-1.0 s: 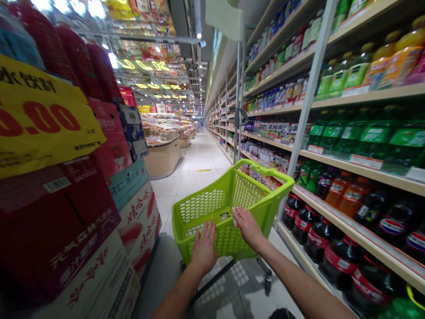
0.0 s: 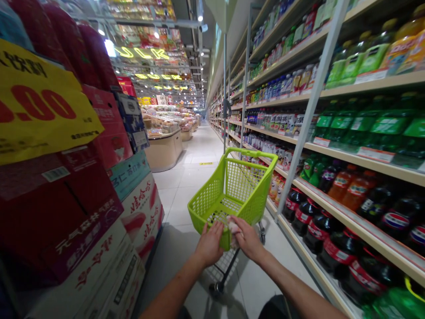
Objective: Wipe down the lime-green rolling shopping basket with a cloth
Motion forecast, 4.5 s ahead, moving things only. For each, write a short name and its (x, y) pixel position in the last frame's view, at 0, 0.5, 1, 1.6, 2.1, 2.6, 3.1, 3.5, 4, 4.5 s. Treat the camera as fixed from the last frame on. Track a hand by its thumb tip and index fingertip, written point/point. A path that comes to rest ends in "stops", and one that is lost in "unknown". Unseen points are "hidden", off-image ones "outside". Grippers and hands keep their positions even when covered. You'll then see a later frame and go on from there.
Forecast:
lime-green shopping cart: (231, 197) (233, 197) (238, 194) stops
small white cloth: (233, 228) (238, 231) (249, 222) (262, 218) (245, 220) (238, 223) (234, 231) (235, 221) (249, 217) (241, 217)
left hand: (218, 248)/(220, 222) (218, 240)/(222, 218) (219, 241)/(224, 220) (220, 242)/(226, 220) (221, 243)/(227, 221) (225, 236)/(228, 218) (235, 223)/(241, 225) (218, 238)/(225, 218) (219, 241)/(226, 219) (213, 237)/(223, 218)
right hand: (235, 229)/(228, 217) (245, 233)/(238, 220) (249, 226)/(245, 215) (260, 223)/(253, 214) (248, 221)/(243, 213) (248, 222)/(241, 211) (234, 237)/(230, 219) (245, 225)/(238, 217) (253, 224)/(246, 215) (246, 228)/(239, 218)

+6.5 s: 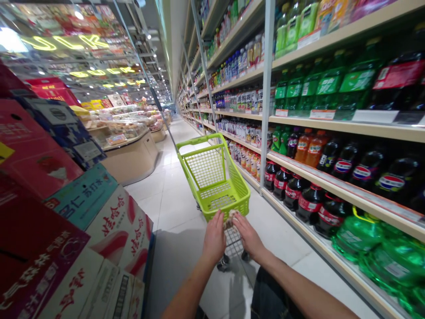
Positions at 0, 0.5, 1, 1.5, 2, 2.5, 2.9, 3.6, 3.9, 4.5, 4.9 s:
small white cloth: (232, 217) (227, 234) (223, 237) (242, 219) (248, 212) (235, 219) (231, 240) (236, 209) (243, 206) (236, 209) (219, 203)
left hand: (220, 232)/(223, 212) (229, 222)/(237, 221) (224, 217)/(236, 222) (214, 232)/(215, 209) (214, 233)/(215, 209) (237, 223)/(236, 218) (235, 232)/(243, 237) (212, 229)/(215, 210) (218, 231)/(216, 207) (210, 230)/(209, 208) (207, 231)/(207, 209)
right hand: (239, 228)/(229, 217) (229, 252)/(224, 226) (230, 235)/(218, 221) (240, 230)/(230, 227) (248, 222)/(238, 216) (244, 216)/(236, 207) (233, 253)/(225, 229) (243, 219)/(234, 214) (246, 217)/(238, 209) (246, 217)/(237, 208) (225, 214)/(214, 209)

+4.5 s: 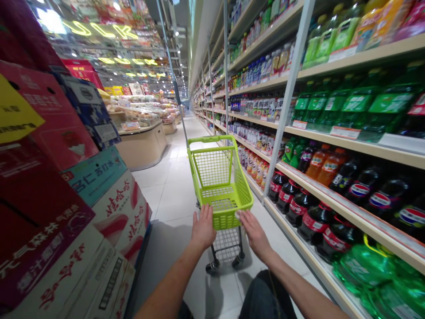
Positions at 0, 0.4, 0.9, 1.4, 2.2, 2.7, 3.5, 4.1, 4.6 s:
lime-green shopping cart: (219, 183) (217, 183) (217, 187) (218, 187) (218, 185) (218, 184) (217, 187) (207, 197) (198, 198)
small white cloth: (240, 214) (223, 205) (226, 206) (244, 202) (221, 208) (225, 207) (253, 201) (252, 209) (229, 202)
right hand: (248, 224)/(241, 214) (227, 218)/(217, 210) (233, 218)/(222, 212) (243, 211)/(238, 200) (231, 214)/(222, 207) (233, 215)/(224, 207) (260, 207)/(250, 199) (253, 219)/(244, 206) (230, 209)/(231, 195)

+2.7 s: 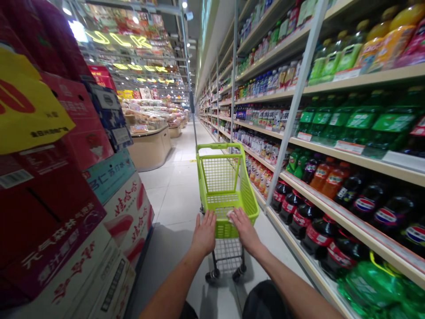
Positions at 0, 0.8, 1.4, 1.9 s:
lime-green shopping cart: (226, 191) (225, 194) (215, 203) (206, 204)
small white cloth: (231, 214) (259, 210) (258, 218) (236, 209)
left hand: (212, 235)/(215, 215) (236, 239)/(240, 217) (214, 224)/(221, 203) (234, 216)/(233, 206)
right hand: (239, 223)/(230, 214) (266, 216)/(256, 208) (259, 228)/(251, 214) (238, 217)/(239, 202)

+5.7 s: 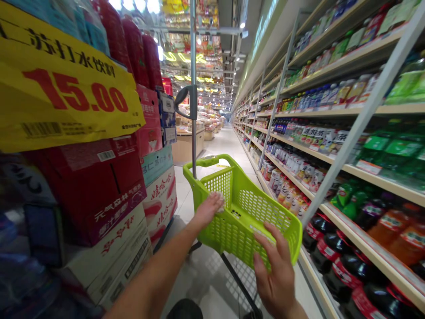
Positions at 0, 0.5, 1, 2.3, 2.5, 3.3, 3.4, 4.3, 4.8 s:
lime-green shopping cart: (239, 217) (242, 217) (245, 217) (247, 217) (247, 218) (246, 215) (245, 215) (250, 217) (251, 218)
small white cloth: (218, 202) (208, 190) (212, 191) (235, 208) (237, 211) (246, 224) (244, 225) (278, 234) (317, 244)
left hand: (223, 210)/(230, 204) (207, 196)/(216, 189) (211, 199)/(219, 193) (232, 211)/(241, 208) (234, 215)/(242, 210) (246, 229)/(250, 212) (236, 225)/(241, 208) (245, 230)/(247, 212) (247, 232)/(252, 214)
right hand: (258, 247)/(257, 231) (270, 243)/(267, 238) (281, 246)/(275, 239) (297, 255)/(288, 242) (296, 255)/(288, 243) (248, 230)/(248, 212) (245, 230)/(245, 212) (273, 235)/(273, 225) (318, 256)/(308, 239)

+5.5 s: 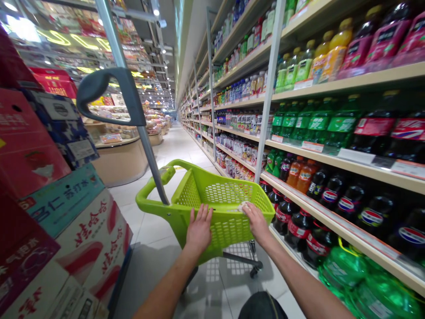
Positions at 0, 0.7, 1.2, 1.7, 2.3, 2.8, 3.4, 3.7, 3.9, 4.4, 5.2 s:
lime-green shopping cart: (209, 211) (216, 216) (208, 223) (211, 216) (214, 215) (215, 212) (216, 208) stops
small white cloth: (244, 207) (241, 206) (131, 129) (158, 163) (175, 219) (195, 225) (222, 231) (233, 221) (241, 221) (256, 214) (260, 220)
left hand: (210, 229)/(213, 209) (162, 216)/(161, 198) (157, 219)/(158, 197) (161, 218)/(161, 196) (156, 219)/(158, 197) (180, 228)/(184, 207) (204, 236)/(210, 217) (216, 234)/(222, 216) (218, 231)/(223, 214) (236, 237)/(241, 219) (229, 234)/(234, 215)
right hand: (259, 218)/(248, 208) (245, 219)/(234, 206) (148, 151)/(132, 146) (172, 176)/(158, 174) (184, 233)/(176, 229) (204, 231)/(196, 227) (227, 235)/(217, 228) (242, 230)/(232, 222) (250, 230)/(240, 220) (266, 227)/(256, 215) (267, 228)/(259, 216)

